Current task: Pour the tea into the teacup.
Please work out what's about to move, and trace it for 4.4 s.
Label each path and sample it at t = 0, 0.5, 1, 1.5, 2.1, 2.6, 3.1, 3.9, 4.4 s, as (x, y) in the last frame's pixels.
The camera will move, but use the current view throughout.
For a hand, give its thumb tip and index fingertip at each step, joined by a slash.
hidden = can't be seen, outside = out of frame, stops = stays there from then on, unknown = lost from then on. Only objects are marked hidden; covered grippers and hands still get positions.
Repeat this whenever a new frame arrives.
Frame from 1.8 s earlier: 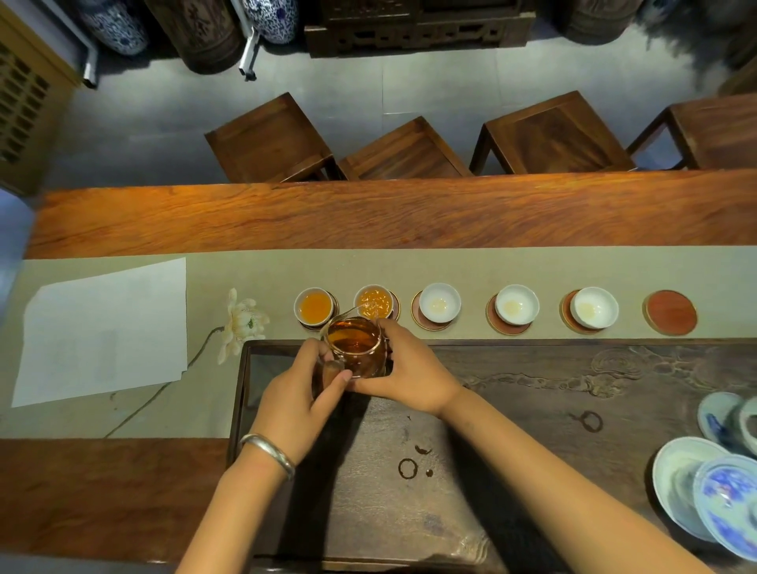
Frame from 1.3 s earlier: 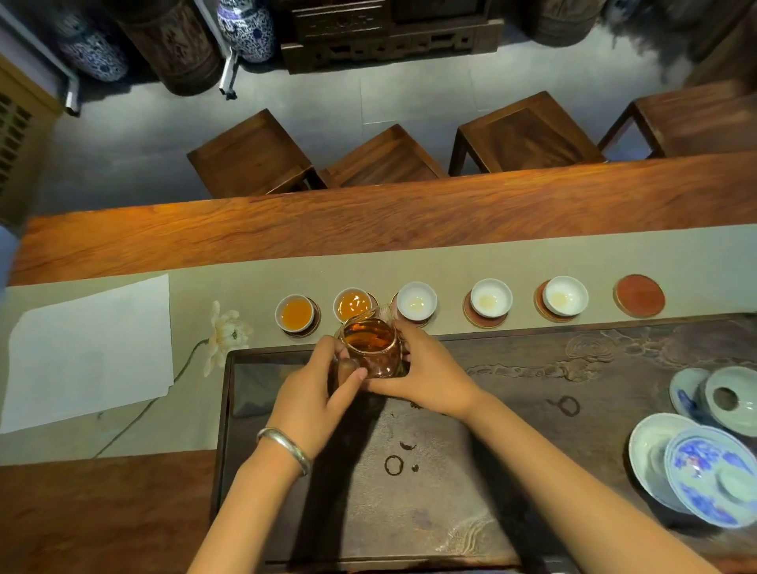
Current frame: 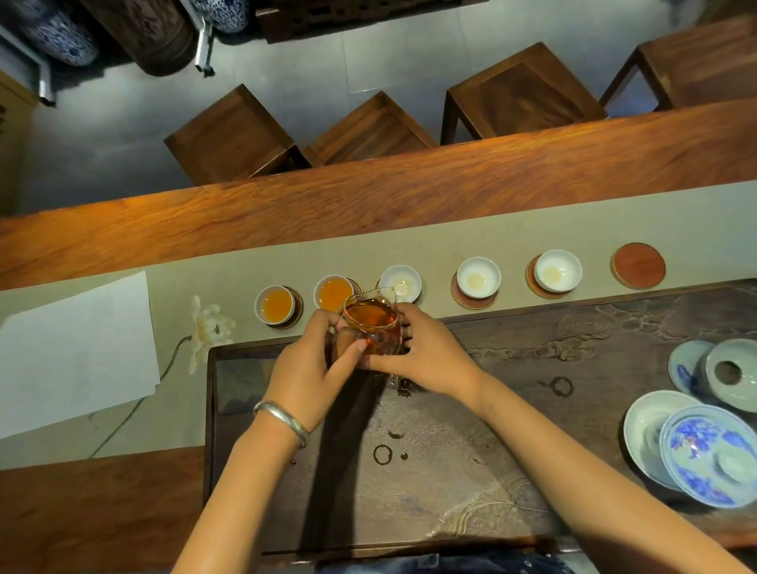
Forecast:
left hand: (364, 342)/(347, 332) (364, 340)/(347, 329) (362, 339)/(346, 327) (367, 339)/(350, 327) (367, 335)/(351, 323) (365, 332)/(350, 321) (366, 326)/(353, 317) (365, 331)/(351, 320) (360, 356)/(346, 342)

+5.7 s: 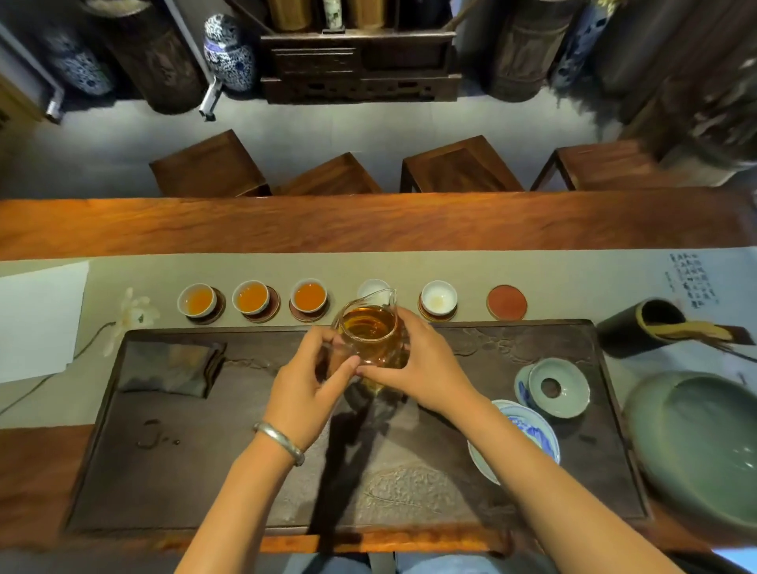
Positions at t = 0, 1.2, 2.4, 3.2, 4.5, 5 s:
glass tea pitcher: (370, 333) (356, 310) stops
left hand: (358, 359)/(345, 351) (344, 320)/(337, 311) (343, 308)/(336, 300) stops
right hand: (352, 365)/(379, 306) (338, 338)/(359, 304) (331, 330)/(347, 305) stops

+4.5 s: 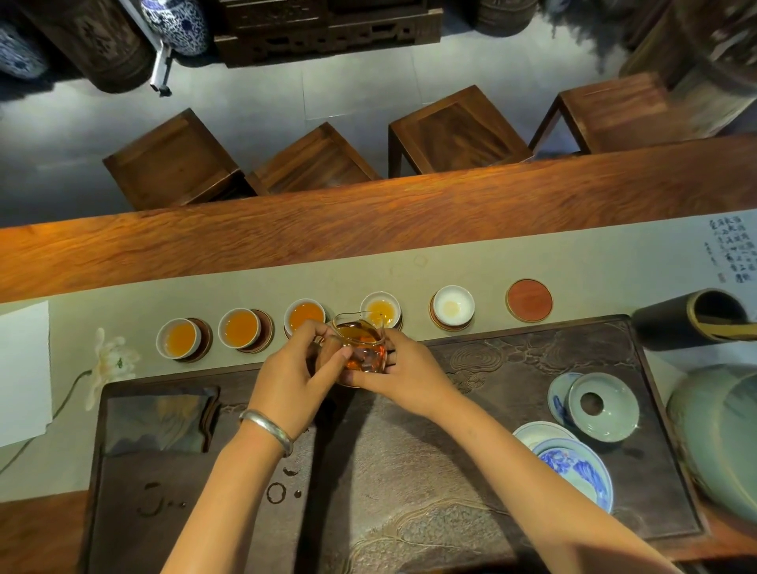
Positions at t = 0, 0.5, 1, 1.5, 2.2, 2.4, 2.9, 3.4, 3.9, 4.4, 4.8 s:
glass tea pitcher: (360, 344) (359, 345) (359, 345) (359, 344) (360, 344) (360, 343) (360, 343) (360, 342) (360, 345) (396, 333) (429, 333)
left hand: (348, 351)/(339, 338) (349, 350)/(338, 341) (350, 348)/(339, 340) (350, 348)/(340, 338) (351, 344)/(340, 336) (350, 344)/(340, 336) (351, 342)/(341, 333) (352, 341)/(340, 332) (352, 354)/(341, 342) (391, 361)/(381, 350) (426, 354)/(416, 340)
right hand: (337, 377)/(351, 337) (339, 376)/(351, 336) (342, 375)/(355, 336) (341, 375)/(352, 336) (343, 375)/(354, 337) (343, 375)/(352, 337) (343, 373)/(351, 339) (347, 371)/(356, 338) (344, 376)/(356, 335) (381, 374)/(391, 328) (411, 370)/(425, 325)

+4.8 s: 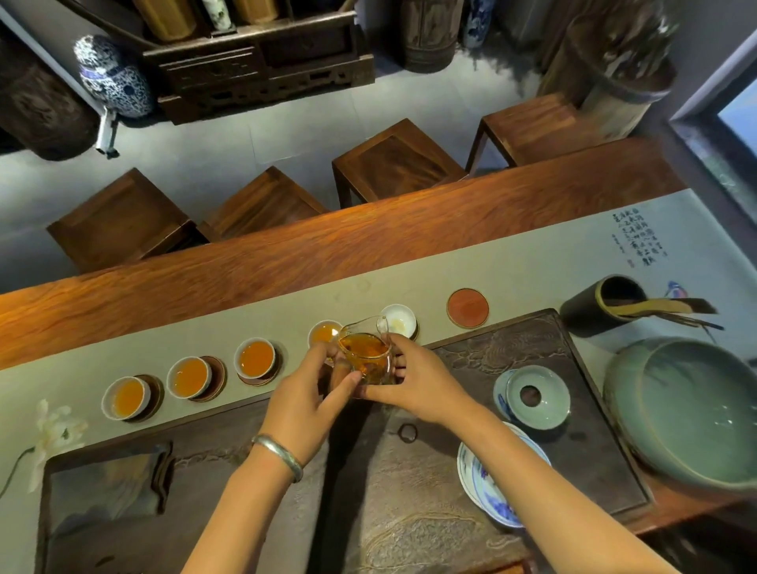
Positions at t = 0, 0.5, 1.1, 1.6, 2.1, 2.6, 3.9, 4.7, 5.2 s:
left hand: (359, 373)/(349, 361) (365, 365)/(355, 357) (360, 364)/(349, 356) (358, 359)/(347, 349) (362, 357)/(350, 344) (364, 352)/(351, 339) (365, 349)/(352, 338) (369, 346)/(358, 337) (371, 345)/(360, 334)
right hand: (354, 391)/(364, 345) (358, 389)/(367, 347) (353, 389)/(361, 349) (351, 385)/(361, 348) (350, 382)/(362, 347) (352, 378)/(361, 348) stops

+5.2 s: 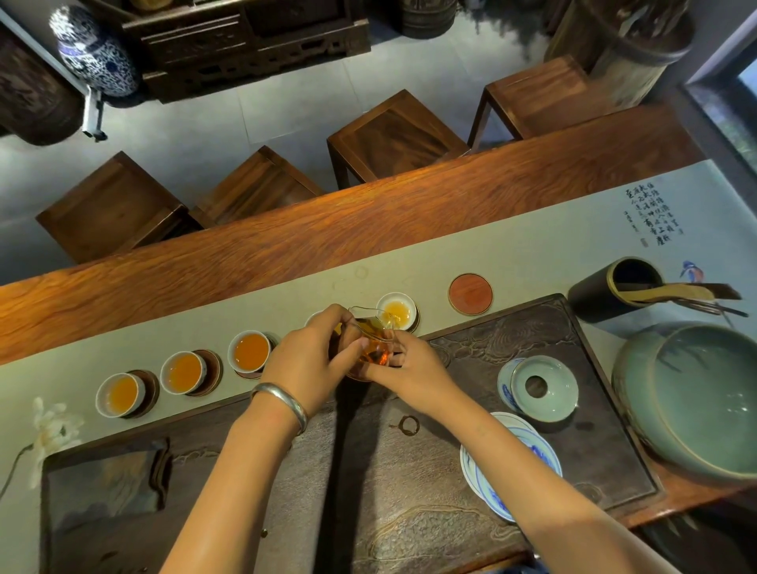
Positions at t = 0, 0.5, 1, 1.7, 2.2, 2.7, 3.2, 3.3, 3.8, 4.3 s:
left hand: (367, 339)/(356, 328) (369, 339)/(357, 329) (369, 338)/(357, 328) (372, 332)/(359, 321) (375, 331)/(361, 322) (375, 329)/(364, 320) (377, 326)/(366, 317) (377, 326)/(366, 317) (376, 329)/(365, 320) (363, 348)/(353, 338)

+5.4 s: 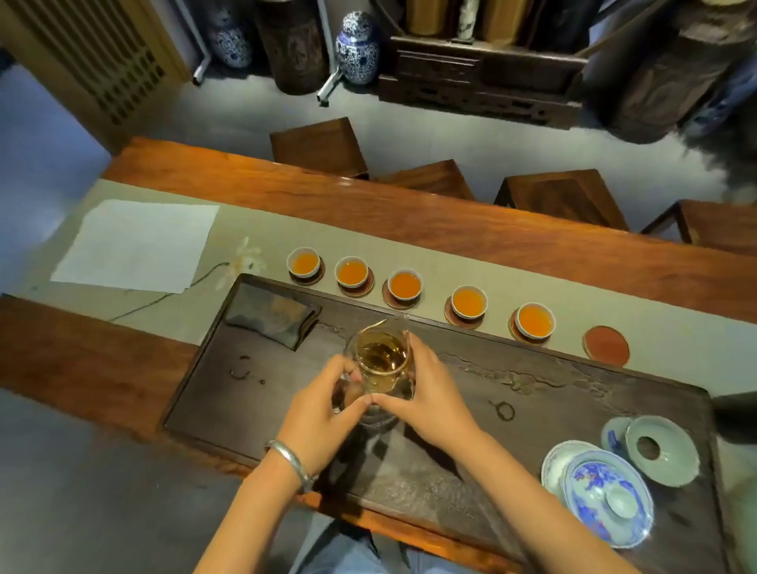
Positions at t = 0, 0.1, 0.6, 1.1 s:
glass tea pitcher: (382, 361) (353, 363) (199, 368) (192, 364)
left hand: (373, 398)/(363, 387) (343, 401)/(332, 388) (187, 408)/(174, 396) (180, 404)/(165, 395)
right hand: (361, 392)/(392, 326) (336, 394)/(366, 329) (188, 406)/(223, 339) (183, 404)/(214, 338)

